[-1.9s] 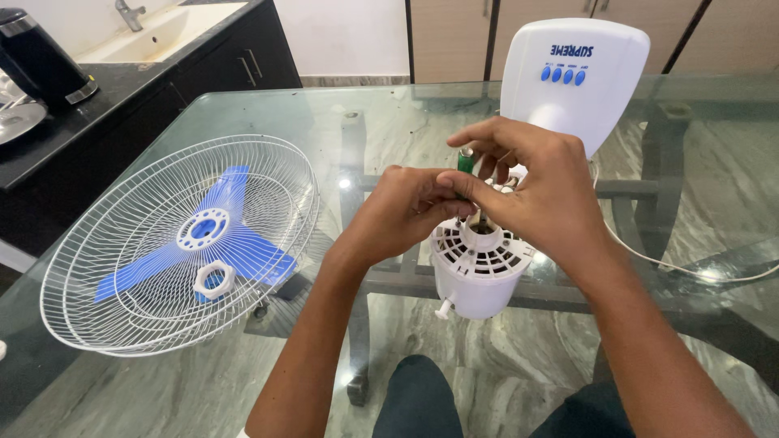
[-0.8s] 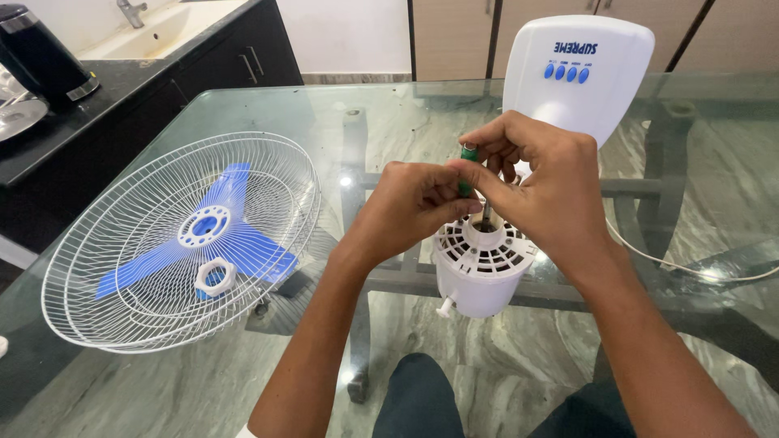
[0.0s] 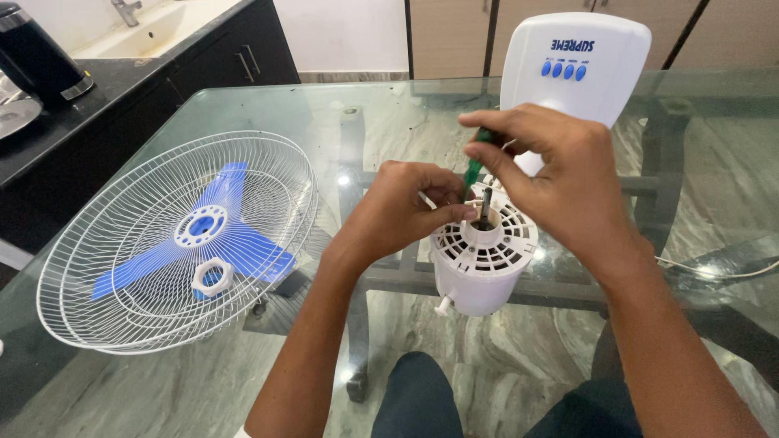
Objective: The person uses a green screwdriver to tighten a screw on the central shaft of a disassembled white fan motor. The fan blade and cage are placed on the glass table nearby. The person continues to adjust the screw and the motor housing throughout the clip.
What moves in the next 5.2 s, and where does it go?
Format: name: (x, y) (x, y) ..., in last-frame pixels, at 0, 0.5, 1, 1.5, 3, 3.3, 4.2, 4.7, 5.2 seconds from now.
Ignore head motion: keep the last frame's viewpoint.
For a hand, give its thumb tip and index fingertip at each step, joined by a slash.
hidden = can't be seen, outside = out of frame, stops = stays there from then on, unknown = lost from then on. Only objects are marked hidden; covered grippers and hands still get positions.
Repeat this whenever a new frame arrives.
green screwdriver: (473, 169) (511, 156) (516, 154) (528, 151) (474, 181) (479, 178) (474, 183) stops
left hand: (471, 217)/(465, 203) (457, 222)/(463, 214) (451, 221)/(455, 217) stops
right hand: (472, 153)/(467, 121) (504, 134)/(508, 100) (509, 132)/(512, 100) (519, 127)/(523, 94) (461, 158)/(477, 136) (469, 151)/(485, 134) (459, 157)/(479, 139) (451, 163)/(466, 150) (456, 166)/(462, 143)

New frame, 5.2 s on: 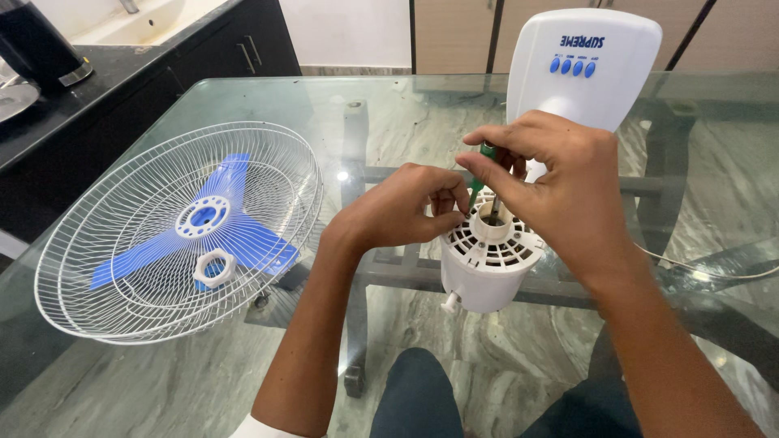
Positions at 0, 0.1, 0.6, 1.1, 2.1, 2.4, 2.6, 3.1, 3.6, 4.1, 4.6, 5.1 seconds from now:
green screwdriver: (478, 181) (480, 179) (470, 185) (473, 179) (484, 154) (529, 130) stops
right hand: (465, 162)/(472, 138) (471, 162)/(473, 137) (472, 182)/(439, 134) (468, 168)/(452, 125) (490, 137)/(476, 110) (543, 103)/(534, 76) (541, 105)/(529, 84) stops

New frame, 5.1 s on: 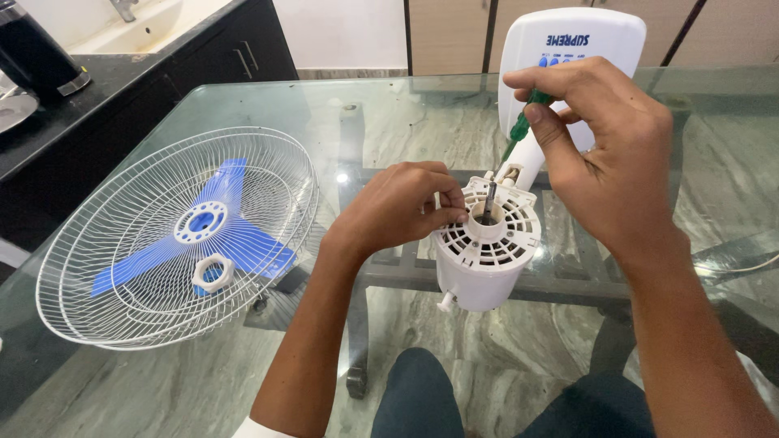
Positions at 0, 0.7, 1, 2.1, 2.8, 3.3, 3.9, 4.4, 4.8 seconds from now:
green screwdriver: (520, 129) (527, 124) (526, 125) (528, 125) (473, 170) (474, 170) (474, 173) (469, 167) (468, 167)
right hand: (531, 106)/(515, 85) (544, 101)/(526, 80) (544, 100)/(526, 79) (541, 98)/(525, 78) (466, 160)/(463, 127) (466, 160)/(468, 125) (459, 151)/(476, 123) (448, 154)/(469, 135) (442, 160)/(460, 130)

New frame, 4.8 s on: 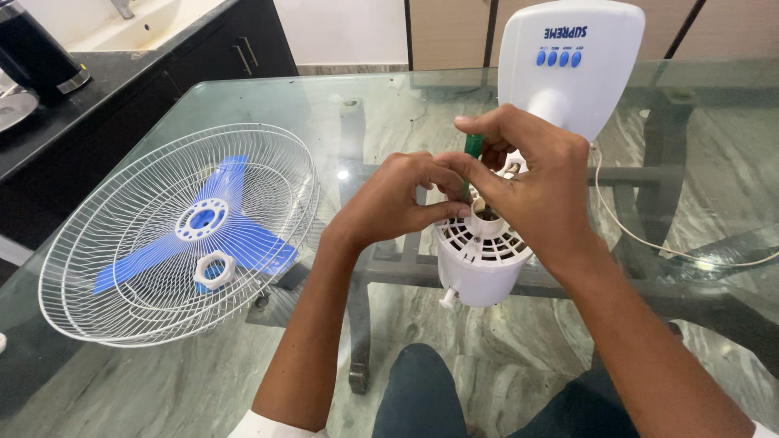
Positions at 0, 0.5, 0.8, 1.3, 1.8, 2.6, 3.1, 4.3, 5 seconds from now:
left hand: (462, 219)/(461, 208) (464, 221)/(460, 197) (472, 188)/(471, 169) (466, 187)/(471, 173) (476, 195)/(477, 175) (479, 196)/(473, 176) (472, 193)/(477, 178) (469, 203)/(467, 196) (470, 204)/(466, 196)
right hand: (443, 157)/(462, 127) (443, 162)/(475, 152) (450, 154)/(481, 133) (457, 158)/(447, 123) (449, 162)/(474, 140) (456, 166)/(457, 146) (439, 164)/(453, 132) (465, 153)/(469, 126) (459, 153)/(456, 117)

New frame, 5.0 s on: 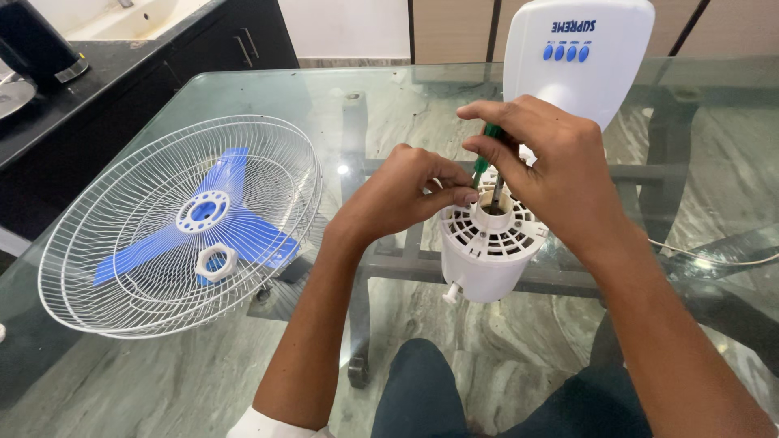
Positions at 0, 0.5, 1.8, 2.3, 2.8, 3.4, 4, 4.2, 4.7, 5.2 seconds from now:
green screwdriver: (482, 162) (483, 162) (478, 161) (478, 164) (472, 161) (467, 155) (471, 166) (477, 165) (474, 167) (470, 168)
right hand: (466, 147)/(464, 110) (467, 147)/(463, 110) (461, 147)/(457, 105) (467, 146)/(467, 122) (474, 150)/(459, 109) (455, 153)/(469, 130) (472, 151)/(460, 123) (473, 147)/(475, 119) (460, 148)/(476, 126) (462, 158)/(456, 133)

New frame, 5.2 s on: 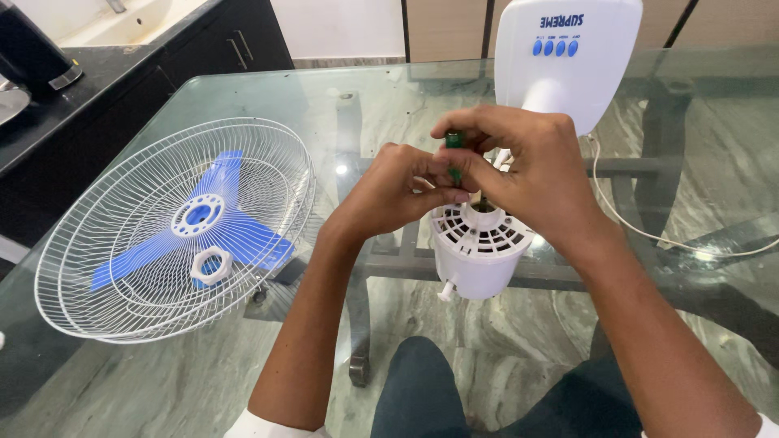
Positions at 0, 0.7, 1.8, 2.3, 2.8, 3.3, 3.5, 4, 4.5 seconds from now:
left hand: (463, 200)/(463, 186) (464, 186)/(469, 165) (460, 190)/(467, 188) (465, 193)/(465, 175) (461, 199)/(466, 178) (466, 192)/(462, 182) (464, 192)/(465, 177) stops
right hand: (446, 155)/(439, 130) (439, 149)/(457, 121) (450, 145)/(446, 116) (439, 146)/(469, 123) (443, 155)/(471, 142) (458, 153)/(445, 121) (457, 149)/(453, 125) (451, 149)/(459, 125) (459, 147)/(458, 122)

